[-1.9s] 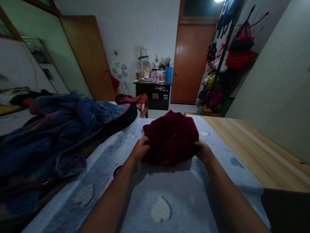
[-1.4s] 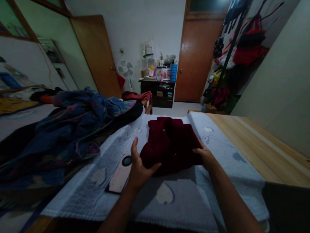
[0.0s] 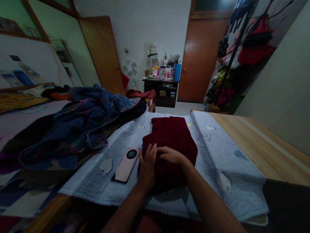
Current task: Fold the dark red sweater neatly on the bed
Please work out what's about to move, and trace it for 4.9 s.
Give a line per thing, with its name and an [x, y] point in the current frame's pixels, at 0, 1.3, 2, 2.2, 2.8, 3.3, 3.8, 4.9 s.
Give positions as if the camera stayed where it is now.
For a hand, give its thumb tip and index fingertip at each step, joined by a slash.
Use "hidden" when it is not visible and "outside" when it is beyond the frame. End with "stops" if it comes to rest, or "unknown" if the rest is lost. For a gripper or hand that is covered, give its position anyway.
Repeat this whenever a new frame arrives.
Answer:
dark red sweater: [169, 149] [174, 152] [172, 152] [172, 153] [167, 155] [163, 155] [168, 160] [176, 155]
left hand: [157, 162]/[156, 148] [152, 163]/[150, 158] [153, 162]/[153, 156] [153, 162]/[153, 157] [140, 157]/[137, 153] [138, 172]/[139, 152] [144, 179]/[151, 167] [137, 133]/[136, 131]
right hand: [161, 159]/[150, 157] [213, 135]/[214, 136] [178, 154]/[178, 151] [179, 154]/[178, 151] [179, 154]/[178, 152] [181, 155]/[178, 153] [194, 160]/[192, 156] [208, 120]/[210, 115]

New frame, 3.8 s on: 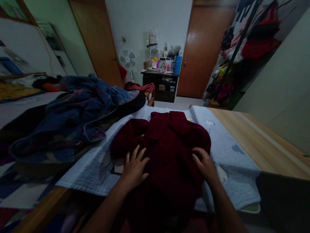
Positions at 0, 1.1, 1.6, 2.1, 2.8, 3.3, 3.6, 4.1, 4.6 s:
dark red sweater: [167, 154] [176, 149] [173, 150] [172, 147] [178, 138] [179, 142] [177, 146] [179, 147] [179, 141]
left hand: [143, 172]/[150, 160] [136, 126]/[135, 124] [154, 136]/[151, 129] [153, 147]/[151, 128] [164, 138]/[167, 128] [187, 157]/[189, 147] [161, 118]/[160, 117] [170, 116]/[163, 117] [172, 113]/[172, 111]
right hand: [193, 154]/[191, 150] [210, 114]/[211, 109] [199, 135]/[197, 132] [186, 158]/[198, 145] [201, 133]/[200, 123] [197, 134]/[201, 122] [199, 154]/[209, 142] [189, 153]/[203, 145] [186, 144]/[202, 135]

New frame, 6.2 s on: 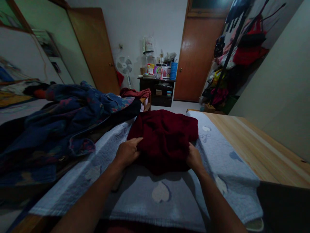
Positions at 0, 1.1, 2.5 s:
left hand: [138, 151]/[145, 139] [144, 166]/[148, 160] [147, 123]/[141, 116]
right hand: [183, 149]/[180, 145] [174, 160]/[168, 149] [182, 134]/[194, 130]

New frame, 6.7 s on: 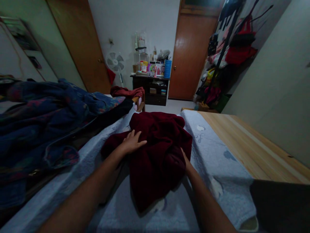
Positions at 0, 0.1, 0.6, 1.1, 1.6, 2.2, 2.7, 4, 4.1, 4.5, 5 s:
dark red sweater: [157, 150] [157, 151] [157, 149] [158, 153] [159, 152] [157, 150] [157, 153] [156, 156] stops
left hand: [146, 141]/[141, 132] [152, 154]/[150, 139] [152, 171]/[158, 161] [132, 172]/[141, 163] [134, 178]/[140, 167] [138, 178]/[133, 157] [134, 183]/[134, 157] [152, 200]/[155, 171] [156, 206]/[159, 174] [152, 175]/[156, 172] [151, 178]/[153, 170]

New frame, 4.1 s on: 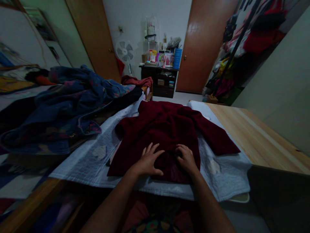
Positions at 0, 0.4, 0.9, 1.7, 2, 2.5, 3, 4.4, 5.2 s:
left hand: [160, 174]/[164, 151] [158, 151]/[162, 149] [157, 154]/[159, 148] [154, 154]/[157, 147] [157, 156]/[160, 151] [150, 137]/[156, 133] [141, 125]/[146, 126] [148, 166]/[156, 154] [143, 167]/[154, 154]
right hand: [178, 155]/[175, 152] [177, 153]/[175, 150] [180, 148]/[177, 147] [194, 148]/[189, 140] [169, 163]/[164, 153] [178, 133]/[176, 133] [183, 131]/[179, 131] [167, 175]/[160, 161] [166, 173]/[164, 167]

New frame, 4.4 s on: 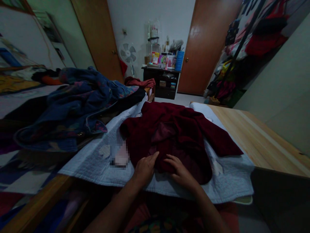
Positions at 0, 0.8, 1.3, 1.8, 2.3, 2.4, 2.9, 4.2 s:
left hand: [152, 166]/[159, 154] [147, 167]/[157, 154] [157, 181]/[163, 167] [160, 171]/[164, 172] unknown
right hand: [171, 174]/[164, 161] [169, 173]/[167, 167] [171, 171]/[167, 164] [174, 167]/[170, 162] [176, 165]/[172, 162] [182, 163]/[177, 160] [201, 156]/[209, 147] [229, 167]/[220, 164]

